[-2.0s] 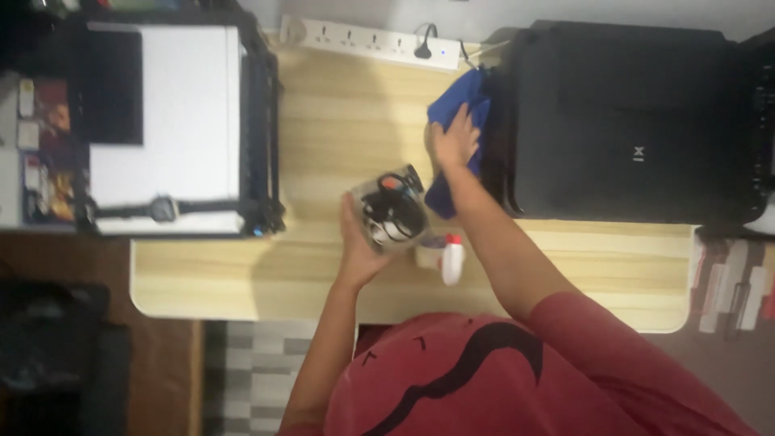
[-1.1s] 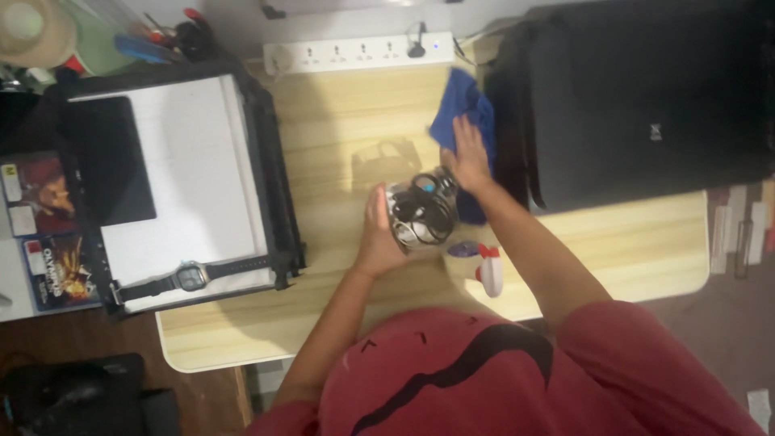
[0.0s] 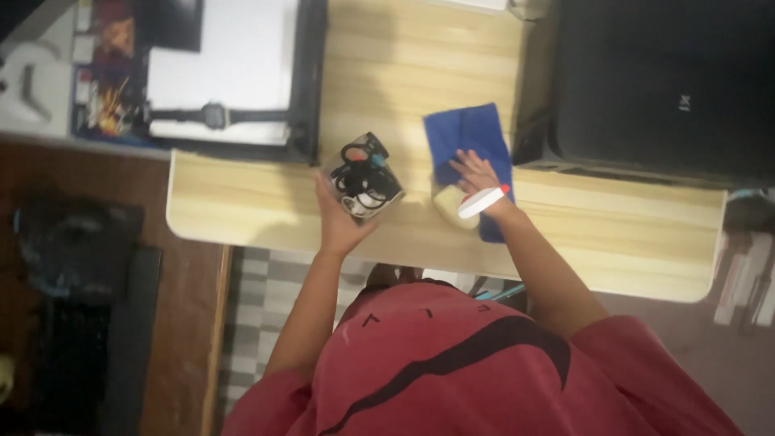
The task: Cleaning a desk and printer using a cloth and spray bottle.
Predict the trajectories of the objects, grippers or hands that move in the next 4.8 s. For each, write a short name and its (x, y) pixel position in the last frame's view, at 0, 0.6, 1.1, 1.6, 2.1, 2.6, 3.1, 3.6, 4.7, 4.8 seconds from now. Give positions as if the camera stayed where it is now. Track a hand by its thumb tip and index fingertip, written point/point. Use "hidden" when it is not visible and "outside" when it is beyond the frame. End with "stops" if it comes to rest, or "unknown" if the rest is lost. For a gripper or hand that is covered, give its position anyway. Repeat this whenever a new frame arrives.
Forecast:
blue cleaning cloth: (469, 155) (431, 191) (346, 193) (343, 199) (343, 195) (343, 195) (343, 195) (343, 195) (437, 216) (414, 205)
clear container of cables: (362, 179) (251, 220) (223, 203) stops
black paper tray with paper, phone and watch: (224, 67) (224, 67) (224, 67) (246, 50) (257, 48) (310, 57) (412, 60) (456, 94) (487, 72) (482, 74)
left hand: (380, 218)/(316, 173) (295, 232)/(206, 231) (225, 254)/(161, 226) (138, 126)/(155, 111) (144, 115)/(146, 92) (184, 114)/(189, 88) (296, 130)/(304, 93) (349, 161)/(359, 135) (407, 128)/(400, 88) (386, 141)/(381, 91)
right hand: (458, 185)/(451, 162) (419, 257)/(409, 215) (359, 234)/(323, 203) (355, 188)/(334, 185) (329, 128)/(325, 132) (362, 156)/(358, 146) (470, 149)/(457, 149) (507, 185)/(488, 182) (417, 240)/(434, 208) (401, 234)/(404, 201)

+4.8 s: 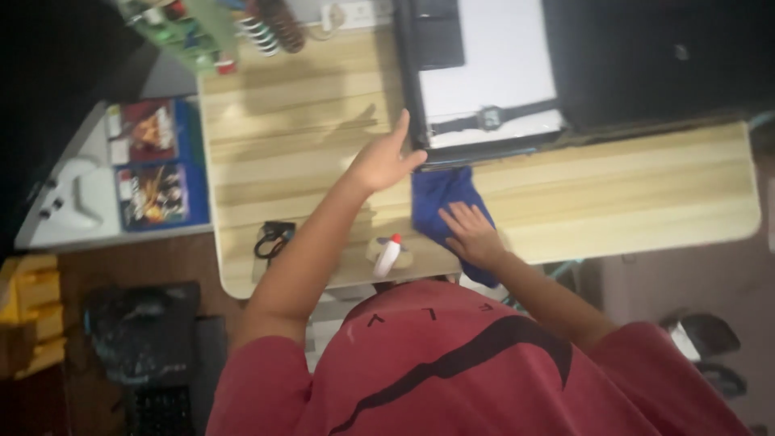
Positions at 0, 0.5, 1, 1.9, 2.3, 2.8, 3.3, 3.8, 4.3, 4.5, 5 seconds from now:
blue cleaning cloth: (451, 212) (368, 173) (360, 139) (331, 75) (335, 89) (360, 136) (358, 134) (359, 131) (356, 129) stops
clear container of cables: (275, 241) (275, 241) (284, 251) (213, 93) (229, 90) (263, 64) (258, 66) (268, 68) (278, 59) (282, 61) (288, 48)
black paper tray with paper, phone and watch: (482, 75) (490, 58) stops
left hand: (420, 158)/(401, 115) (273, 259)/(205, 228) (314, 283)/(240, 248) (240, 132)/(163, 67) (243, 124)/(174, 69) (277, 96)/(231, 60) (254, 101)/(231, 58) (259, 99)/(234, 80) (249, 87)/(210, 49) (295, 105)/(233, 64) (284, 77)/(236, 35)
right hand: (448, 241)/(443, 210) (368, 199)/(357, 171) (351, 181)/(328, 141) (303, 99)/(303, 42) (320, 120)/(311, 75) (350, 159)/(344, 119) stops

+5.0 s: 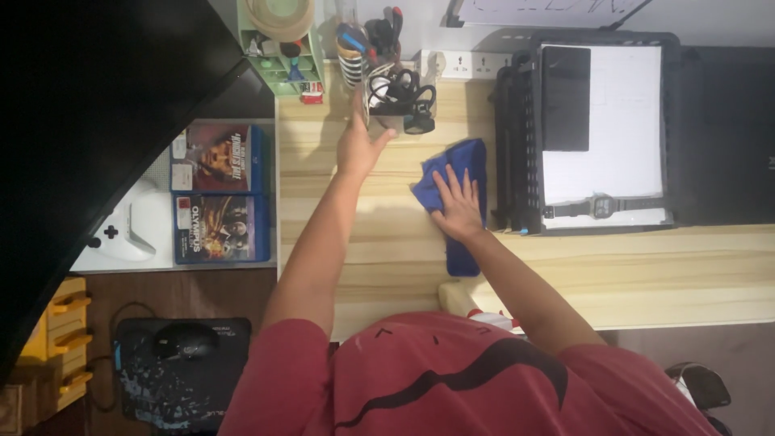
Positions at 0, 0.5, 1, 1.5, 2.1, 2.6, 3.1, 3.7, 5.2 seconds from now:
blue cleaning cloth: (454, 191) (458, 200) (464, 211) (457, 199) (337, 161) (329, 144) (433, 175) (428, 202) outside
spray bottle with white and red trigger: (476, 309) (476, 309) (465, 308) (356, 229) (353, 228) (353, 228) (353, 228) (356, 242) outside
green desk organizer with tape roll: (282, 48) (282, 48) (282, 48) (282, 48) (282, 48) (315, 53) (310, 70) (310, 70) hidden
left hand: (395, 134)/(355, 86) (417, 229)/(404, 188) (460, 327)/(468, 284) (374, 254)/(343, 217) (294, 106)/(247, 83) (321, 86)/(269, 66) (322, 199)/(324, 178) (369, 244)/(350, 229) outside
right hand: (434, 214)/(436, 172) (469, 248)/(457, 224) (461, 322)/(464, 283) (442, 226)/(455, 198) (353, 193)/(334, 165) (325, 172)/(304, 135) (432, 203)/(434, 172) (407, 222)/(422, 182) outside

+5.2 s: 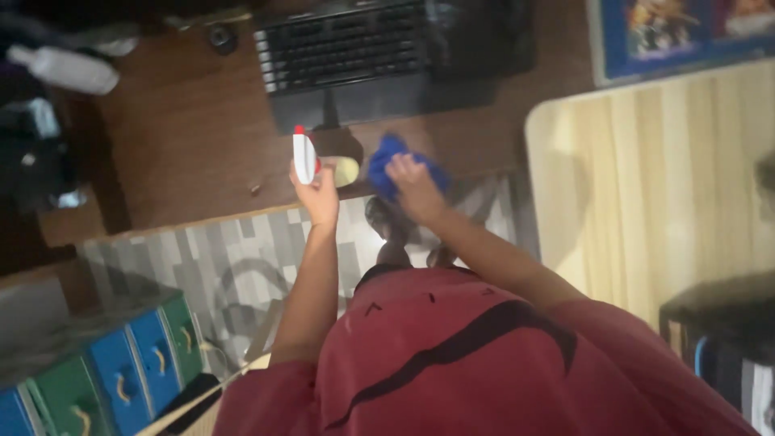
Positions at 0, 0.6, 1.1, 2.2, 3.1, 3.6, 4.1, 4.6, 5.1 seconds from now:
blue cleaning cloth: (403, 171) (249, 138) (238, 137) stops
spray bottle with white and red trigger: (317, 162) (205, 206) (150, 191) (115, 182) stops
black pouch with white logo: hidden (24, 174) (24, 174) outside (316, 168) (573, 306) (714, 248) outside outside
left hand: (331, 162)/(307, 154) (215, 203)/(203, 205) (159, 190)/(140, 192) (35, 198)/outside (291, 150)/(289, 114) (589, 295)/(594, 276) (743, 198)/(753, 177) outside outside
right hand: (405, 192)/(395, 162) (250, 168)/(235, 122) (205, 164)/(189, 153) (7, 143)/outside (356, 208)/(360, 150) (579, 318)/(601, 289) (714, 259)/(725, 248) outside outside

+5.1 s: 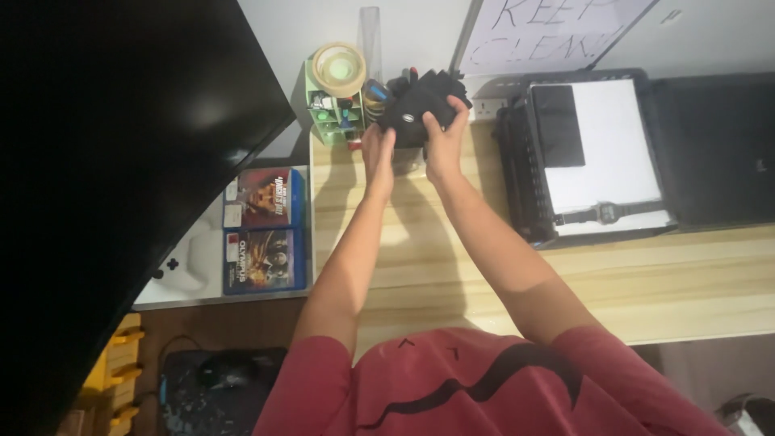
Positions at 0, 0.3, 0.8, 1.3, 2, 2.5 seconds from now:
black pouch with white logo: (424, 107) (418, 114) (424, 113) (435, 130) hidden hidden
left hand: (396, 138)/(386, 125) (401, 122)/(387, 113) (414, 134)/(405, 114) (387, 280)/(366, 265) outside outside
right hand: (425, 116)/(450, 95) (425, 139)/(441, 110) (435, 143)/(441, 115) (401, 278)/(389, 268) outside outside

